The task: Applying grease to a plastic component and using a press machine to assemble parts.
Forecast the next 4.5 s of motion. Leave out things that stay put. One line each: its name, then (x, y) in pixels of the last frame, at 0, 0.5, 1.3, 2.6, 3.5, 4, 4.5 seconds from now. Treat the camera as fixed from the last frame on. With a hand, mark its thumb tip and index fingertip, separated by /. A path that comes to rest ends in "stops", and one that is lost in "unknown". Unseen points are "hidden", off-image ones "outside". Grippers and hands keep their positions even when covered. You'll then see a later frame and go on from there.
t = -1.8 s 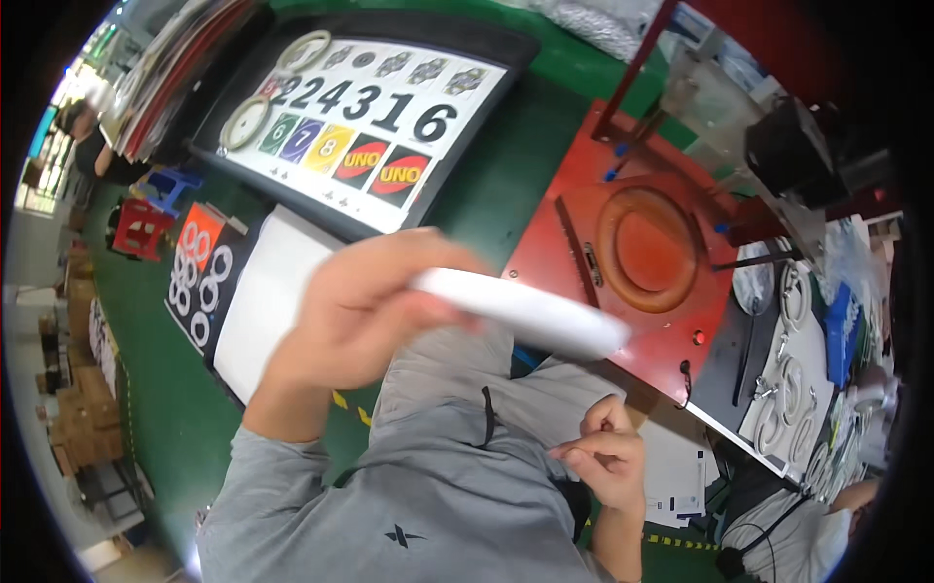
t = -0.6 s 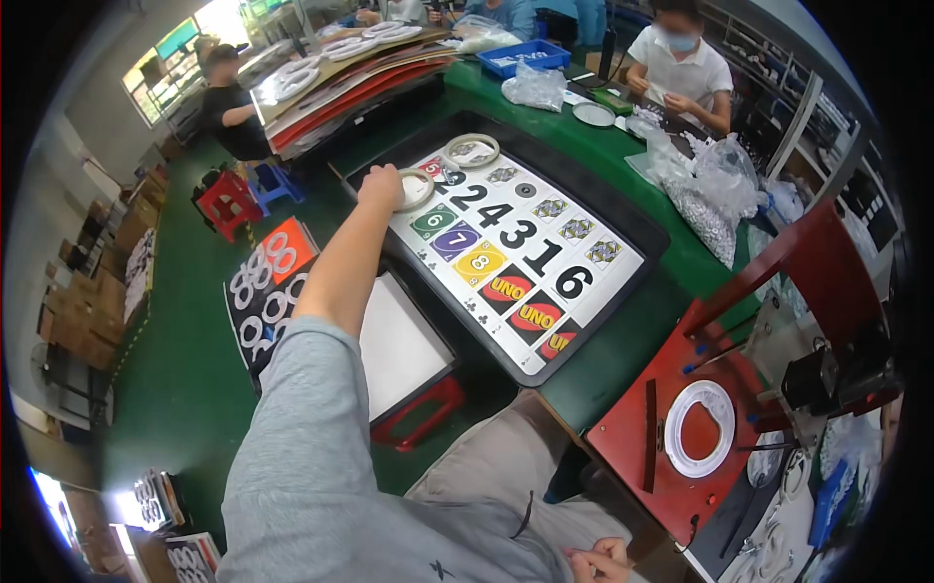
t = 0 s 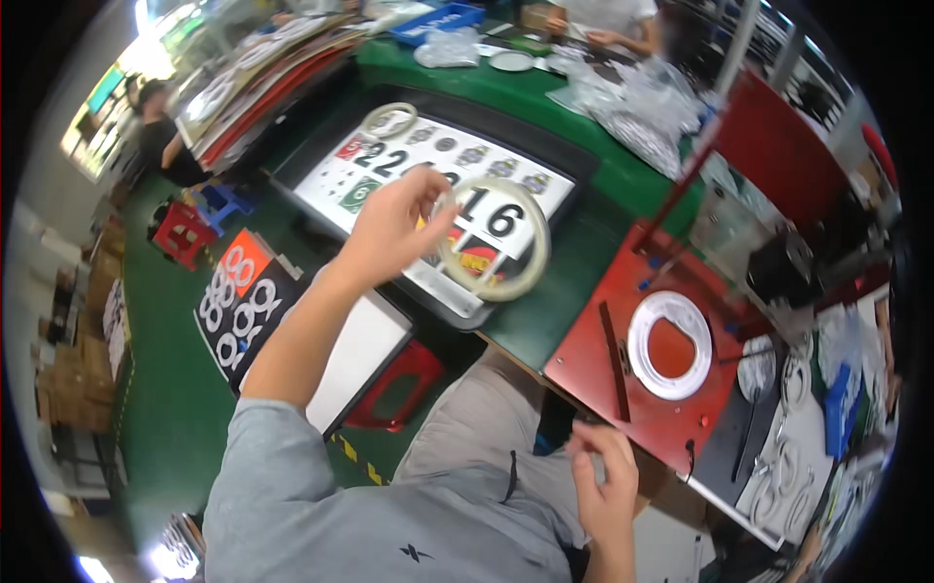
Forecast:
translucent toothed ring with metal clasp: (492, 239) (618, 459) (658, 466) (612, 405) (660, 485) (611, 505) (608, 499)
black grease brush: (747, 433) (747, 433) (747, 433) (767, 398) (719, 468) (651, 449) (669, 523)
left hand: (455, 214)/(443, 198) (552, 441)/(580, 417) (578, 448)/(601, 430) (575, 390)/(585, 369) (615, 429)/(658, 424) (576, 420)/(614, 412) (578, 464)/(610, 452)
right hand: (573, 457)/(579, 430) (607, 467)/(623, 442) (676, 482)/(714, 437) (766, 411)/(771, 407) (729, 497)/(732, 475) (682, 492)/(694, 465) (697, 568)/(708, 539)

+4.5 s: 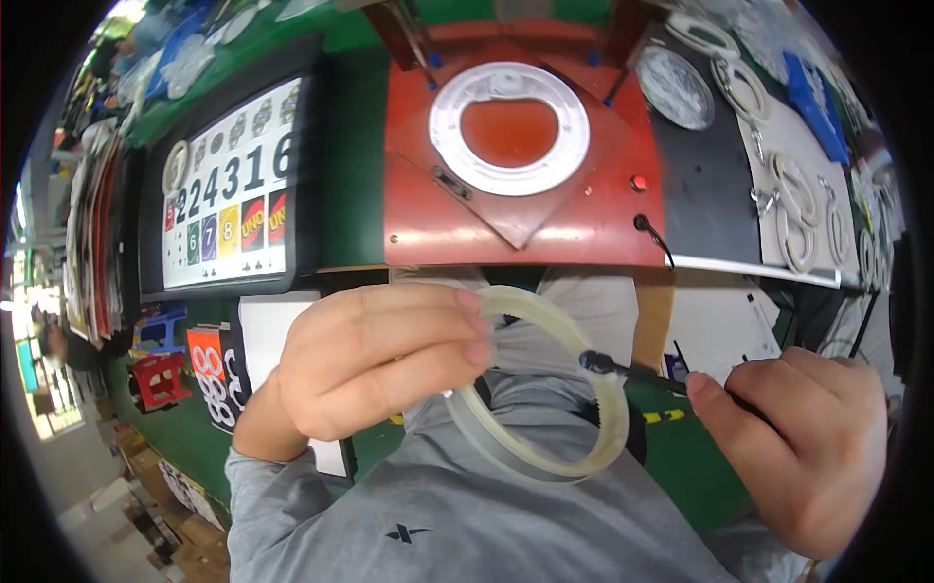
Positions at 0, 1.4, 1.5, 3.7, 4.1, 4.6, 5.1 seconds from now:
translucent toothed ring with metal clasp: (534, 383) (530, 193) (535, 183) (547, 95) (509, 96) stops
black grease brush: (649, 379) (723, 172) stops
left hand: (451, 364)/(463, 336) (432, 213)/(421, 177) (446, 197)/(429, 166) (566, 132)/(540, 91) (410, 179)/(394, 145) (411, 185)/(397, 148) (431, 177)/(419, 142)
right hand: (734, 429)/(728, 388) (606, 254)/(624, 229) (564, 259)/(580, 225) unknown

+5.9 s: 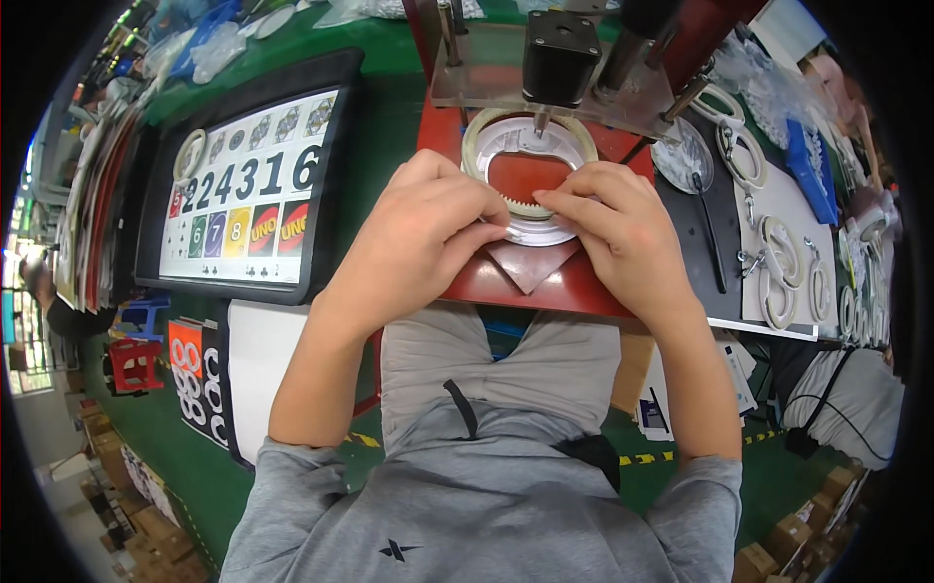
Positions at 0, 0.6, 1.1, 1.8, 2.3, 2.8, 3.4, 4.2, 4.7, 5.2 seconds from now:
white plastic ring housing: (528, 178) (528, 178) (528, 178) (528, 178) (528, 178) (528, 178) (528, 178) (528, 178) (531, 184) (559, 281)
translucent toothed ring with metal clasp: (530, 160) (534, 160) (536, 160) (547, 165) (534, 177) (541, 178) (532, 183) (542, 180) (533, 183) (556, 292)
left hand: (486, 228)/(493, 219) (489, 230)/(488, 220) (485, 243)/(492, 226) (482, 266)/(501, 221) (471, 217)/(466, 196) (486, 180)/(491, 152) (485, 178)/(493, 157) (495, 162)/(479, 135) (487, 170)/(467, 149) (505, 353)/(513, 293)
right hand: (573, 217)/(554, 197) (561, 220)/(556, 195) (567, 221)/(560, 195) (569, 231)/(557, 207) (548, 241)/(540, 215) (561, 248)/(538, 216) (543, 186)/(573, 129) unknown

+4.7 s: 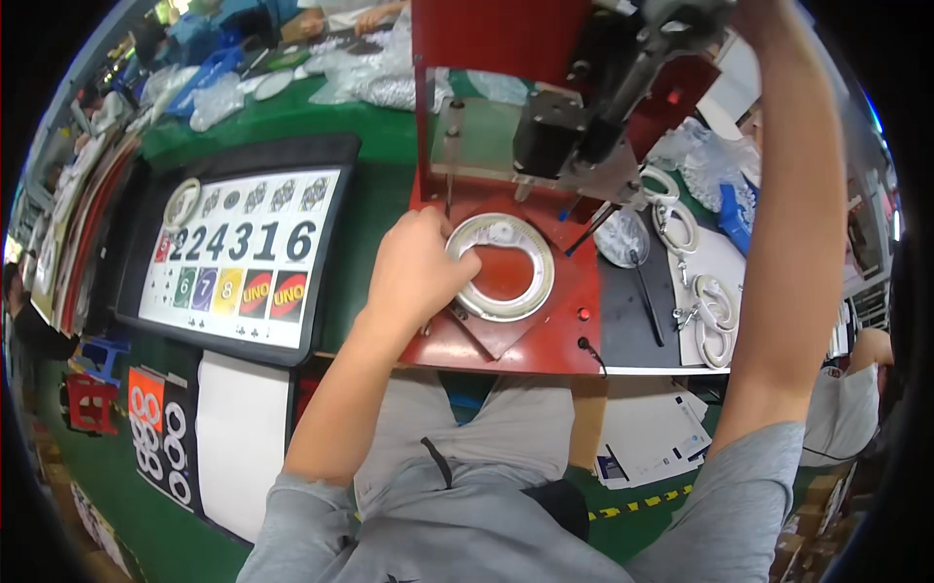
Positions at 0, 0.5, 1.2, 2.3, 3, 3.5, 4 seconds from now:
white plastic ring housing: (499, 268) (525, 343) (749, 323) hidden hidden hidden hidden
translucent toothed ring with metal clasp: (499, 267) (523, 352) (750, 324) hidden hidden hidden hidden
white and brown cardboard sheet: (242, 442) (242, 442) (242, 442) (242, 442) (206, 452) (207, 474) (619, 400)
left hand: (464, 256)/(447, 237) (485, 402)/(490, 355) (534, 448)/(549, 426) (257, 395)/(248, 397) (241, 448)/(234, 429) (163, 434)/(152, 411) (278, 403)/(264, 401)

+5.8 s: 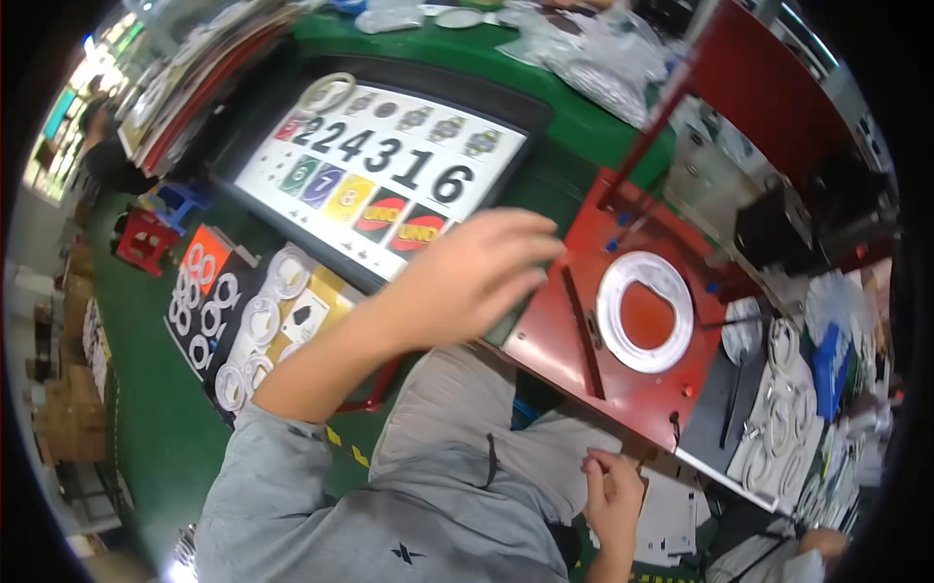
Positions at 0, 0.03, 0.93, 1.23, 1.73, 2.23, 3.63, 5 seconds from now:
black grease brush: (733, 401) (733, 401) (733, 401) (733, 401) (733, 401) (733, 401) (756, 359) (687, 475)
translucent toothed ring with metal clasp: (327, 93) (327, 93) (397, 144) (420, 171) (571, 424) (642, 455) (609, 405) (649, 492)
left hand: (526, 273)/(552, 242) (508, 249)/(528, 216) (368, 140)/(382, 115) (390, 144)/(395, 123) (509, 377)/(526, 345) (541, 426)/(564, 402) (539, 395)/(558, 364) (574, 426)/(610, 420)
right hand: (594, 464)/(594, 457) (590, 464)/(590, 458) (550, 460)/(551, 456) (530, 441)/(532, 437) (560, 452)/(556, 425) (642, 459)/(660, 456) (753, 376)/(754, 372) (699, 532)/(716, 499)

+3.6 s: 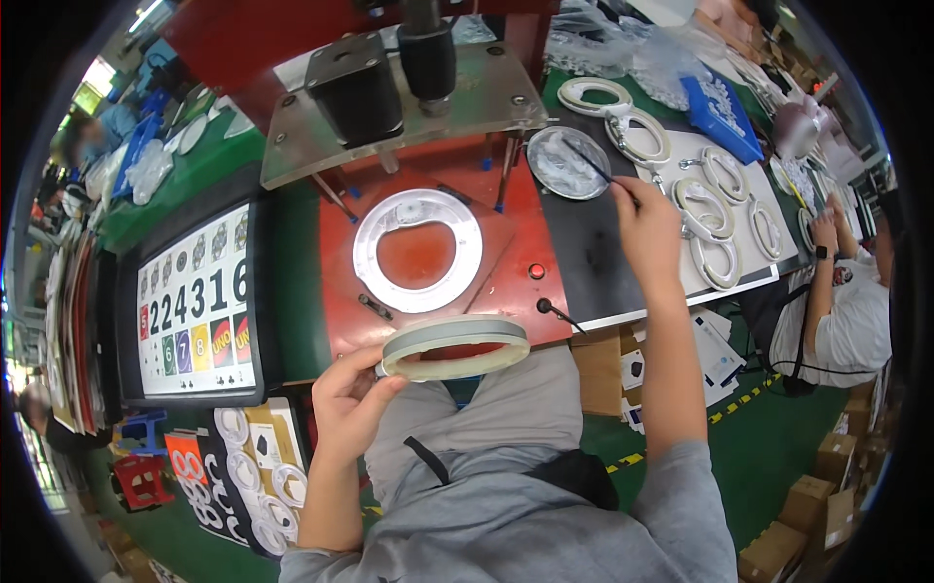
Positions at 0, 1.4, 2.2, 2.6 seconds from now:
black grease brush: (601, 172) (539, 372) (637, 209) (618, 215)
translucent toothed ring with metal clasp: (455, 348) (459, 438) (449, 415) (428, 394)
left hand: (401, 384)/(393, 348) (371, 412)/(368, 394) (368, 426)/(383, 405) (348, 403)/(346, 369)
right hand: (617, 187)/(618, 182) (641, 405)/(619, 363) (682, 259)/(665, 245) (636, 241)/(638, 226)

